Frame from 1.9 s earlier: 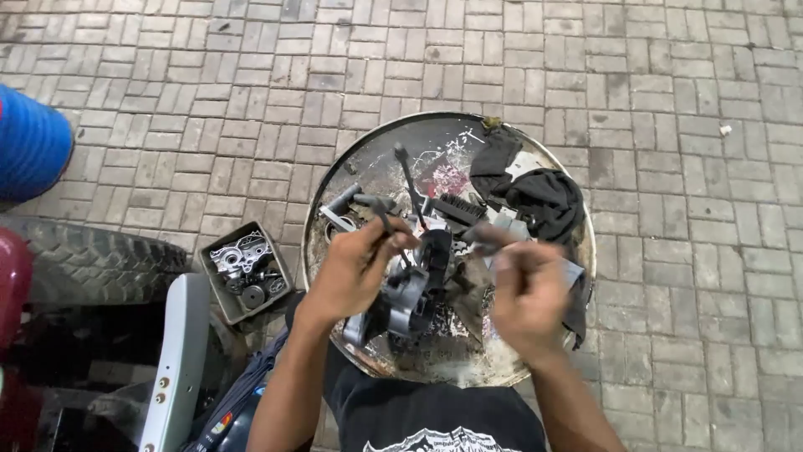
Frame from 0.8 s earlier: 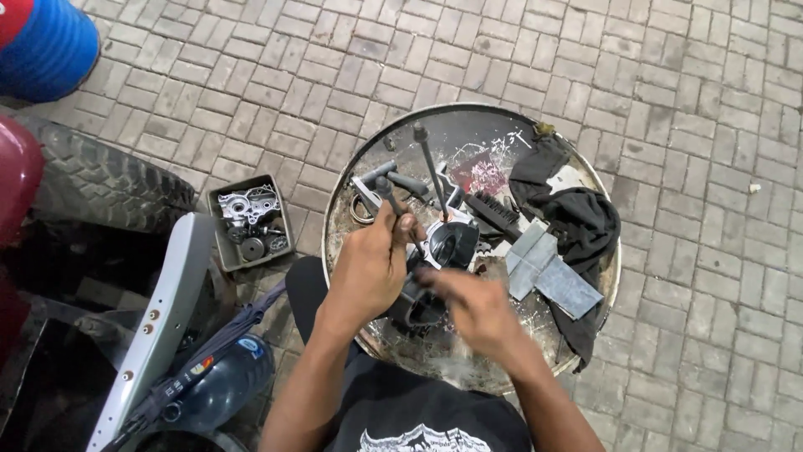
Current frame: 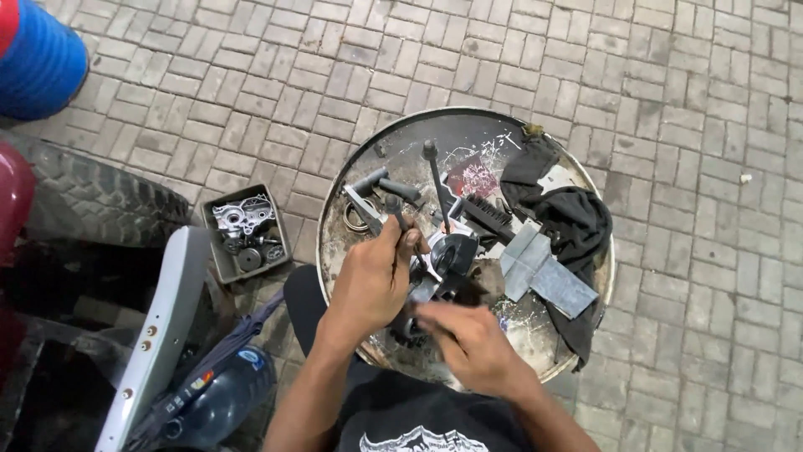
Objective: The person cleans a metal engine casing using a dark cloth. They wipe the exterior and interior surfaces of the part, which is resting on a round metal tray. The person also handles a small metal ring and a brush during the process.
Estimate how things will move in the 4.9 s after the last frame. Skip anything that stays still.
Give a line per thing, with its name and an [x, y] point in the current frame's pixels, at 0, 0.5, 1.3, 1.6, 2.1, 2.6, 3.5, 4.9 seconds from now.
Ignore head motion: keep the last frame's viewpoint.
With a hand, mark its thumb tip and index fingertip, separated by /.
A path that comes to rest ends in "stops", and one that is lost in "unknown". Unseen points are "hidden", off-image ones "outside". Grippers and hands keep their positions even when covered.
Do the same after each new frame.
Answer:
gray metal engine casing with two long studs: [430, 274] [433, 276] [434, 280] [440, 282] stops
small dark cleaning scrap: [415, 316] [428, 289] [438, 298] [443, 305] [445, 299] [476, 337] [432, 307] [451, 308]
left hand: [413, 238]/[418, 248] [413, 247]/[421, 248] [427, 241]/[429, 250] [435, 246]/[433, 248] [442, 249]/[440, 254] [440, 249]/[440, 249] [437, 247]/[436, 252] [450, 258]/[447, 249]
right hand: [431, 328]/[413, 311] [450, 305]/[425, 290] [466, 310]/[440, 305] [462, 316]/[437, 303] [465, 312]/[446, 309] [494, 339]/[465, 328] [457, 324]/[424, 305] [468, 319]/[451, 328]

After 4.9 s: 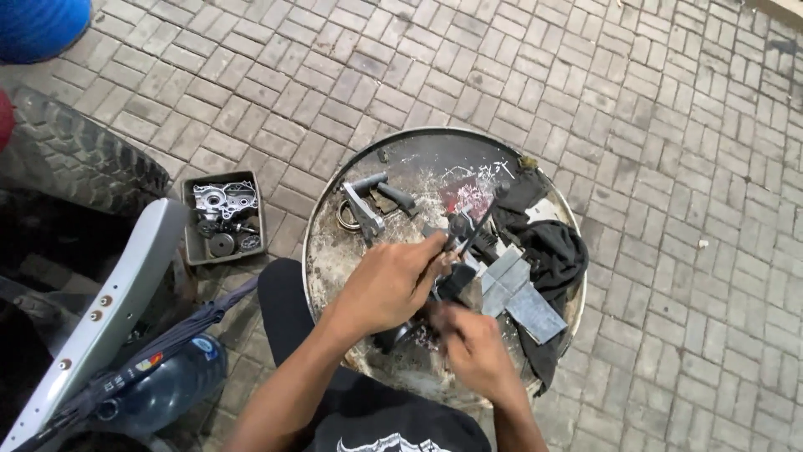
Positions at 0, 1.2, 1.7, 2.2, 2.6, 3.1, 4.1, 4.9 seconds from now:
gray metal engine casing with two long studs: [434, 286] [432, 284] [430, 280] [433, 279] [427, 278] [432, 278] [426, 269] [452, 251]
small dark cleaning scrap: [435, 314] hidden hidden hidden hidden hidden [468, 316] [495, 288]
left hand: [447, 262]/[445, 253] [433, 247]/[439, 242] [438, 248]/[442, 233] [445, 250]/[447, 238] [443, 246]/[448, 235] [449, 241]/[459, 243] [427, 233]/[441, 229] [460, 198]/[465, 217]
right hand: [450, 327]/[433, 333] [449, 319]/[424, 298] [451, 325]/[423, 292] [441, 329]/[421, 321] [431, 333]/[425, 341] [449, 344]/[424, 313] [449, 310]/[460, 301] [477, 274]/[482, 278]

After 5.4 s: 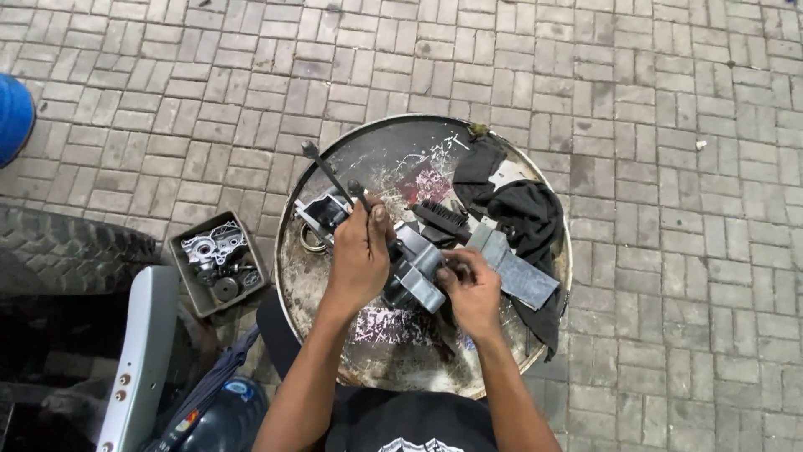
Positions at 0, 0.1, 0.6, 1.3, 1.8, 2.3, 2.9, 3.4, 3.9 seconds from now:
gray metal engine casing with two long studs: [399, 257] [399, 257] [390, 264] [391, 278] [391, 284] [389, 285] [387, 288] [380, 302] [348, 324]
small dark cleaning scrap: [457, 269] [451, 262] [439, 283] [442, 295] [432, 287] [432, 299] [431, 300] [423, 314] [362, 375]
left hand: [378, 210]/[392, 221] [379, 210]/[391, 220] [376, 221]/[389, 232] [371, 227]/[386, 240] [369, 229]/[386, 240] [367, 232]/[384, 246] [362, 235]/[377, 255] [369, 247]/[389, 253] [284, 325]/[282, 306]
right hand: [436, 268]/[442, 259] [425, 264]/[431, 257] [416, 278]/[418, 278] [423, 284]/[423, 284] [410, 286]/[416, 289] [400, 300]/[416, 295] [406, 301]/[419, 294] [412, 321]/[407, 309] [358, 376]/[355, 361]

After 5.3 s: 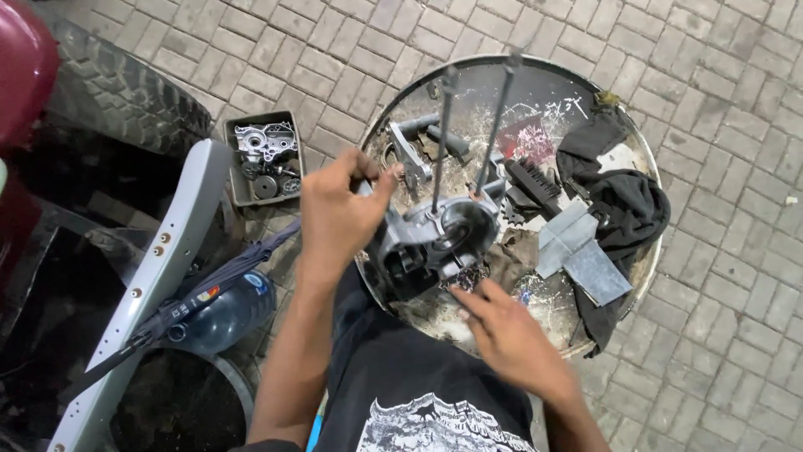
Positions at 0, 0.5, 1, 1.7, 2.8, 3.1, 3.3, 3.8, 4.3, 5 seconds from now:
gray metal engine casing with two long studs: [433, 241] [448, 235] [435, 227] [438, 224] [510, 235] [537, 240] [527, 248] [522, 261] [550, 267] [548, 265]
small dark cleaning scrap: [453, 289] [432, 272] [417, 285] [423, 287] [450, 291] [453, 293] [455, 294] [461, 295] [467, 296] [478, 298]
left hand: [398, 172]/[373, 186] [417, 192]/[381, 185] [401, 183]/[370, 190] [387, 184]/[371, 199] [412, 189]/[395, 200] [426, 191]/[413, 204] [409, 196]/[400, 216] [408, 211]/[397, 232] [446, 207]/[432, 219] [498, 224]/[481, 202]
right hand: [471, 317]/[452, 297] [433, 296]/[432, 279] [431, 326]/[423, 294] [430, 325]/[429, 307] [452, 326]/[451, 302] [469, 341]/[454, 301] [456, 317]/[446, 315] [470, 335]/[475, 328] [464, 325]/[462, 303] [477, 337]/[479, 318]

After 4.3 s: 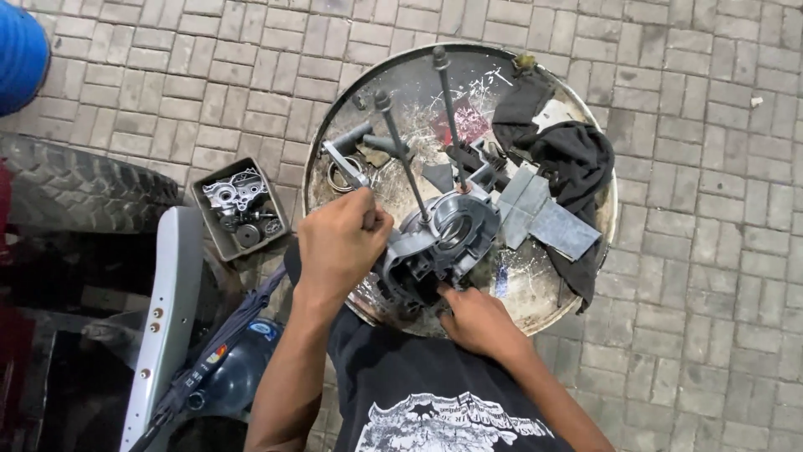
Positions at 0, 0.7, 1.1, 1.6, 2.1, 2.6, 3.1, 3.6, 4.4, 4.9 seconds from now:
gray metal engine casing with two long studs: [437, 247] [425, 247] [417, 246] [462, 248] [464, 246] [455, 262] [452, 256] [446, 236] [426, 233] [426, 227]
left hand: [378, 212]/[366, 227] [427, 214]/[406, 198] [408, 209]/[405, 198] [418, 230]/[415, 214] [421, 211]/[409, 207] [361, 180]/[407, 220] [400, 146]/[404, 179] [440, 252]/[446, 278] [349, 241]/[358, 217] [396, 293]/[393, 218]
right hand: [445, 317]/[440, 295] [460, 324]/[459, 305] [455, 331]/[456, 305] [452, 330]/[453, 310] [429, 328]/[427, 295] [422, 331]/[424, 301] [441, 315]/[447, 306] [439, 293]/[433, 280] [438, 291]/[431, 270] [442, 289]/[434, 268]

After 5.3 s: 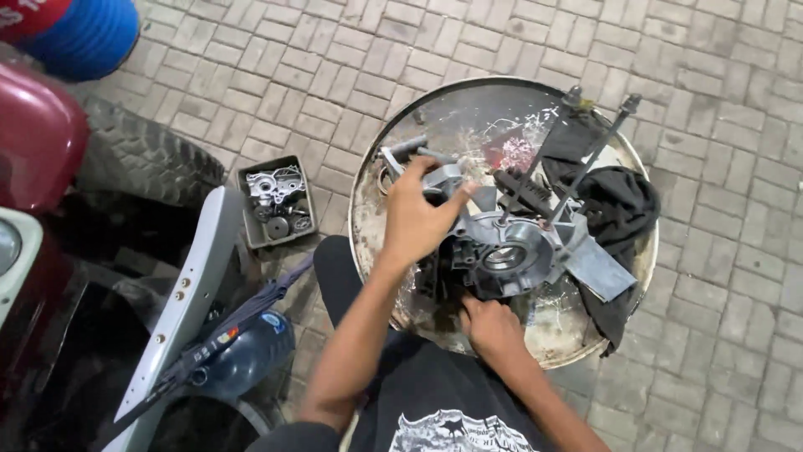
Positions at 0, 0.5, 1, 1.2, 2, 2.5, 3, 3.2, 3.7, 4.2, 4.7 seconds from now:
gray metal engine casing with two long studs: [487, 245] [484, 247] [455, 254] [454, 264] [467, 261] [506, 251] [530, 248] [542, 242] [548, 238] [527, 246] [518, 243]
left hand: [469, 196]/[445, 166] [451, 194]/[441, 188] [447, 205]/[439, 202] [450, 216]/[441, 209] [441, 201]/[435, 197] [446, 202]/[438, 193] [445, 190]/[436, 189] stops
right hand: [461, 310]/[464, 307] [443, 323]/[458, 309] [454, 339]/[462, 323] [448, 346]/[464, 332] [457, 337]/[472, 308] [432, 351]/[452, 317] [478, 333]/[459, 306] [461, 315]/[454, 297] [445, 333]/[446, 302] [440, 331]/[449, 319] [441, 338]/[449, 317]

